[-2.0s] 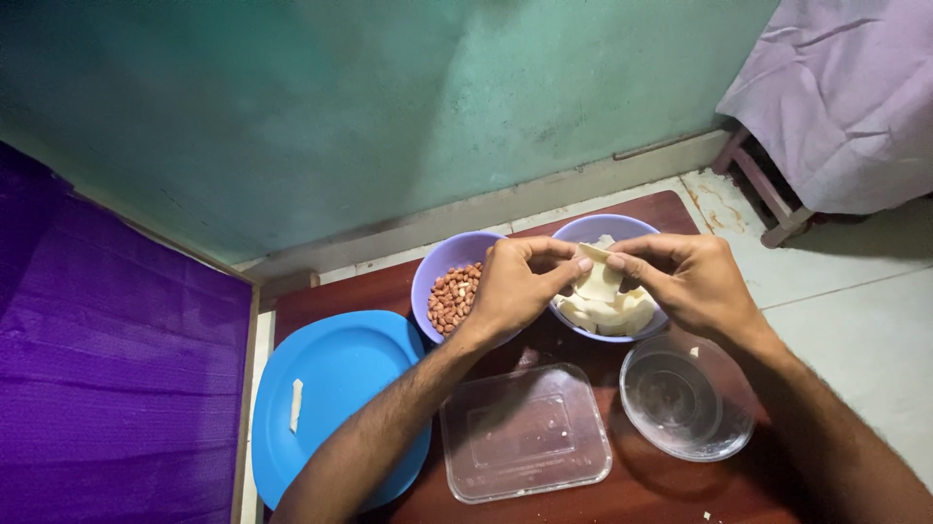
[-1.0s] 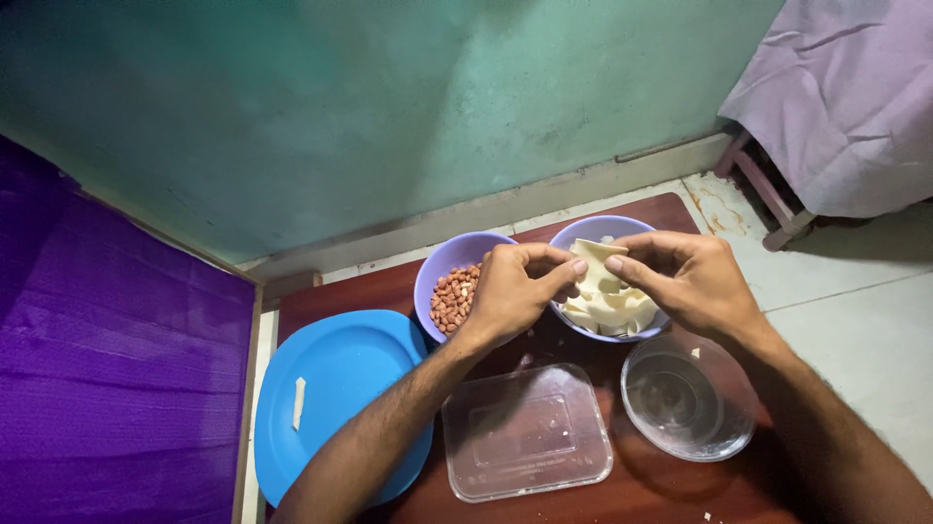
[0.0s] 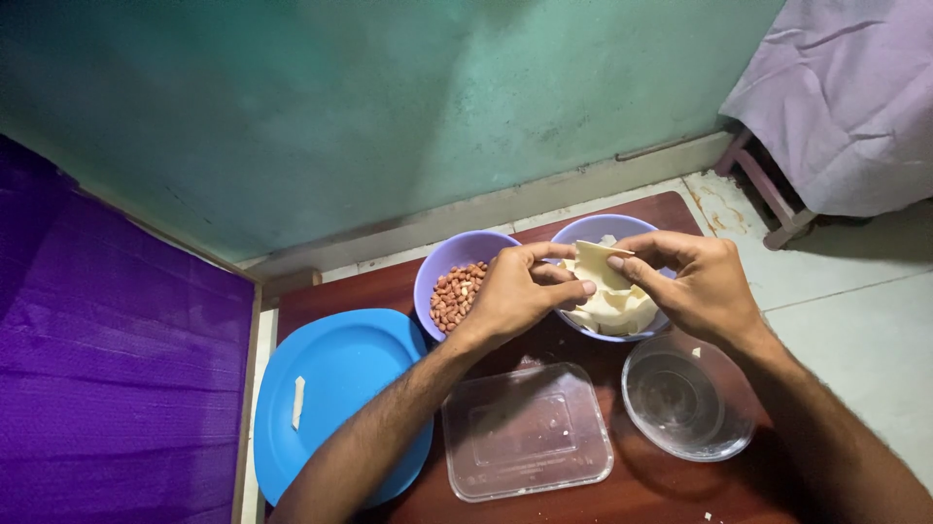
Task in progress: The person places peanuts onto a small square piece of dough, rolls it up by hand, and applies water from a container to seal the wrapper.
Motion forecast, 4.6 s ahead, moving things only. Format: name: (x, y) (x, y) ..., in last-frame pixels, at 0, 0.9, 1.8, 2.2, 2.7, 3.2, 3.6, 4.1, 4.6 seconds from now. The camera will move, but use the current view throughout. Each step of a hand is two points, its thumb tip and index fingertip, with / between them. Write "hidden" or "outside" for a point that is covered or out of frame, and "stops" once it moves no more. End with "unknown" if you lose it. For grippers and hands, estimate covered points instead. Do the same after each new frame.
square piece of dough: (602, 266) (598, 269) (596, 284) (589, 281) (585, 283) (590, 282) (594, 282) stops
left hand: (591, 292)/(582, 257) (587, 265)/(586, 247) (581, 281)/(582, 262) (578, 274)/(578, 255) (573, 280)/(576, 260) (580, 286)/(586, 261) (584, 279)/(585, 261) (594, 284)/(591, 261) (598, 290)/(592, 270)
right hand: (618, 261)/(609, 247) (612, 278)/(599, 258) (608, 279)/(596, 256) (616, 286)/(603, 268) (608, 292)/(592, 271) stops

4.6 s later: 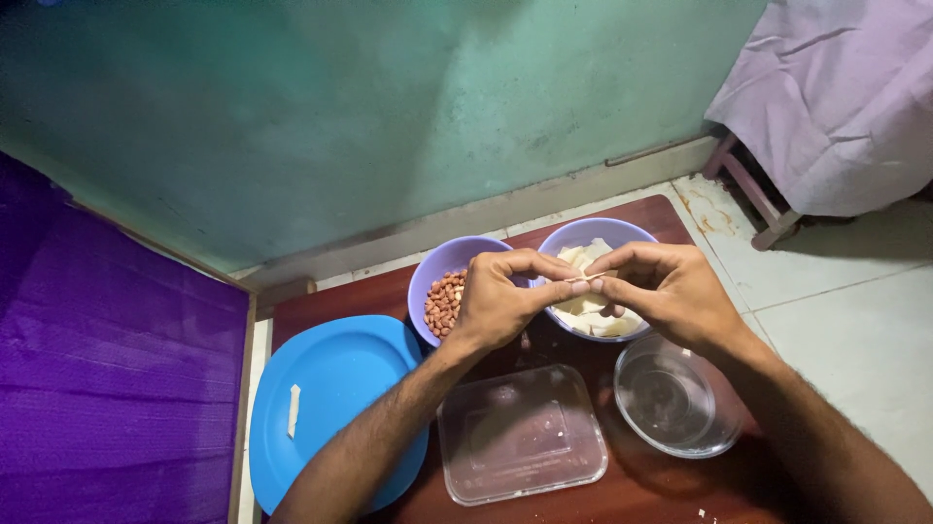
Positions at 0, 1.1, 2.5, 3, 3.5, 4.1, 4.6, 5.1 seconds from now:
left hand: (586, 290)/(580, 271) (587, 289)/(576, 258) (586, 294)/(575, 259) (571, 276)/(561, 276) (577, 285)/(564, 269) (581, 287)/(568, 269) (577, 281)/(569, 280) (575, 281)/(567, 276)

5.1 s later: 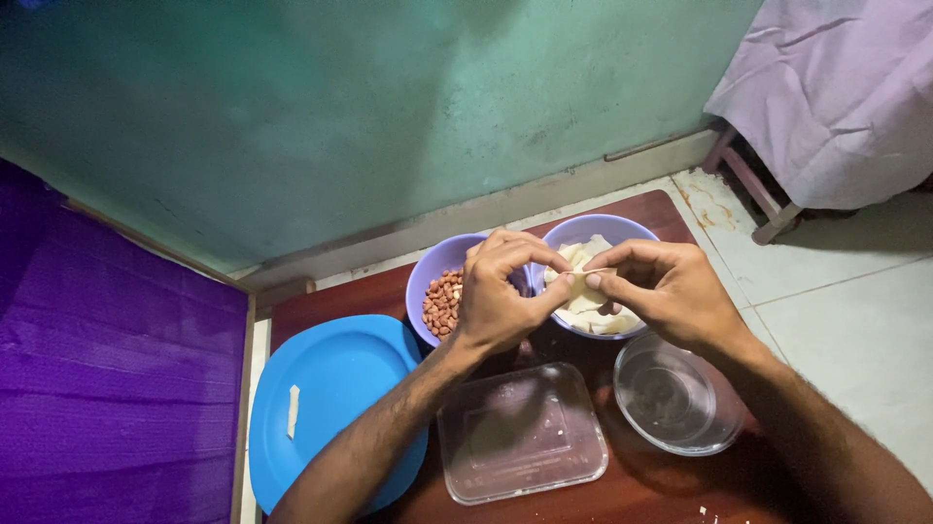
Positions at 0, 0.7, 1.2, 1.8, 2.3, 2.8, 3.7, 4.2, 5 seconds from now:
square piece of dough: (585, 284) (585, 281) (580, 287) (562, 318) (536, 351) (512, 397) (515, 434) stops
left hand: (572, 278)/(564, 273) (578, 283)/(570, 268) (568, 275)/(566, 270) (551, 321)/(552, 267) (520, 363)/(514, 305) (493, 411)/(497, 356) (517, 487)/(503, 456) (503, 480)/(500, 457) (516, 493)/(501, 455)
right hand: (595, 282)/(584, 268) (596, 281)/(585, 268) (588, 299)/(578, 278) (572, 321)/(557, 298) (532, 352)/(516, 338) (525, 409)/(501, 388) (522, 441)/(532, 426) (559, 437)/(526, 415) (481, 297)/(466, 303)

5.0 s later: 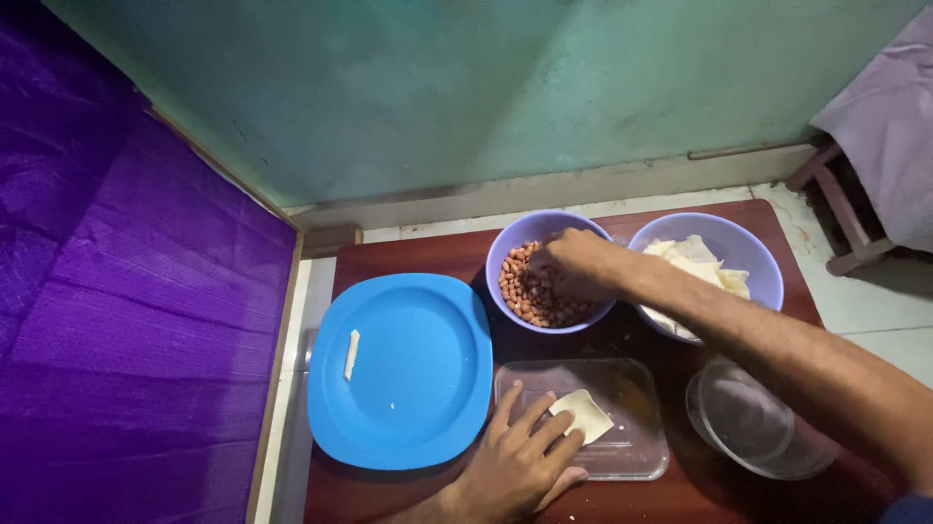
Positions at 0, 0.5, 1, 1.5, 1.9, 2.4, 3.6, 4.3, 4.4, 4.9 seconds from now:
handful of peanuts: hidden (561, 241) (557, 247) (552, 253) (549, 258) (566, 238) (547, 255) (544, 259) (546, 258) (552, 259)
left hand: (585, 473)/(578, 434) (567, 386)/(557, 363) (543, 316)/(540, 253) (538, 294)/(536, 243) (535, 278)/(547, 232) (529, 272)/(544, 229) (535, 263)/(548, 238) (536, 249)/(551, 235) (537, 247)/(553, 233) (544, 258)/(556, 247)
right hand: (564, 274)/(545, 278) (558, 251)/(542, 257) (575, 281)/(578, 268) (558, 302)/(547, 264) (555, 275)/(542, 249) (561, 260)/(544, 244) (589, 273)/(569, 247) (550, 231)/(549, 267) (549, 232)/(552, 271) (554, 250)/(559, 258)

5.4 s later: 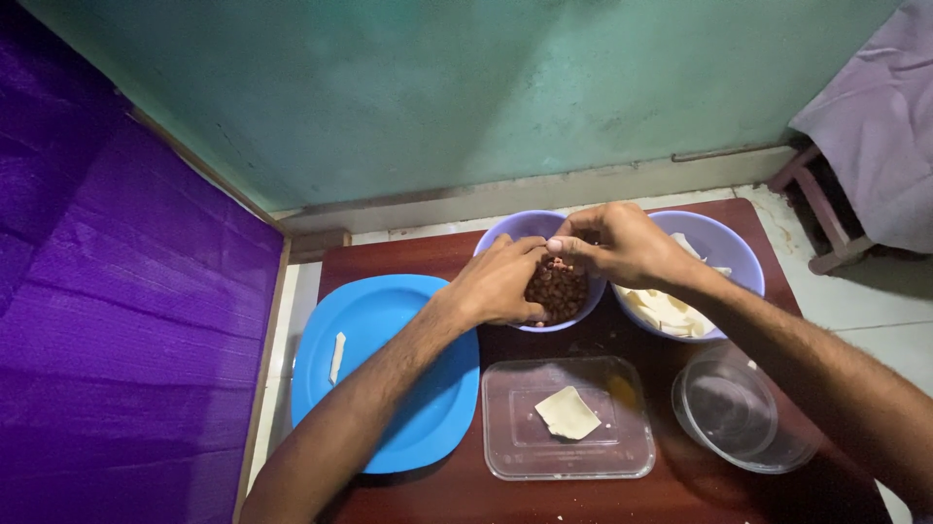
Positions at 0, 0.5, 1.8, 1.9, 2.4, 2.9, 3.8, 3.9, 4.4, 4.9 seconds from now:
left hand: (543, 317)/(546, 252) (533, 293)/(537, 275) (526, 292)/(524, 276) (528, 297)/(525, 278) (525, 271)/(522, 266) (547, 228)/(541, 216) (520, 182)/(539, 202) (530, 192)/(537, 216) (553, 208)/(545, 215) (524, 179)/(548, 201)
right hand: (548, 244)/(557, 257) (561, 255)/(555, 243) (561, 261)/(550, 261) (578, 267)/(576, 264) (569, 268)/(566, 265) (535, 272)/(534, 272) (530, 212)/(534, 235) (545, 230)/(547, 233) (512, 270)/(516, 263) (524, 219)/(519, 232)

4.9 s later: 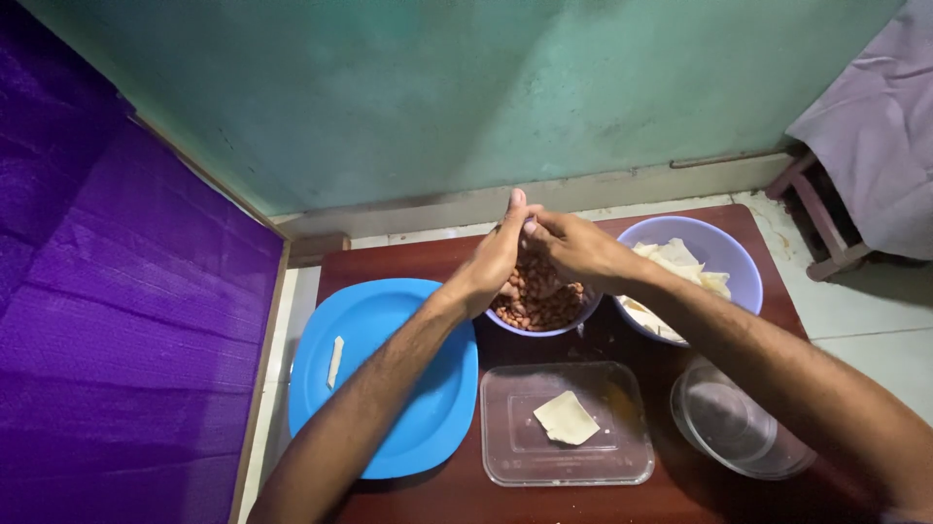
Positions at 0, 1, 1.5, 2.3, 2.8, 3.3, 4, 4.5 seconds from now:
left hand: (522, 185)/(546, 207) (522, 311)/(543, 258) (526, 275)/(545, 263) (533, 277)/(543, 260) (532, 334)/(530, 318) (553, 451)/(550, 438) stops
right hand: (523, 225)/(518, 238) (571, 280)/(564, 278) (571, 282)/(568, 279) (552, 311)/(551, 308) (574, 299)/(558, 299) (598, 449)/(581, 434) (581, 447)/(567, 434) (583, 464)/(569, 447)

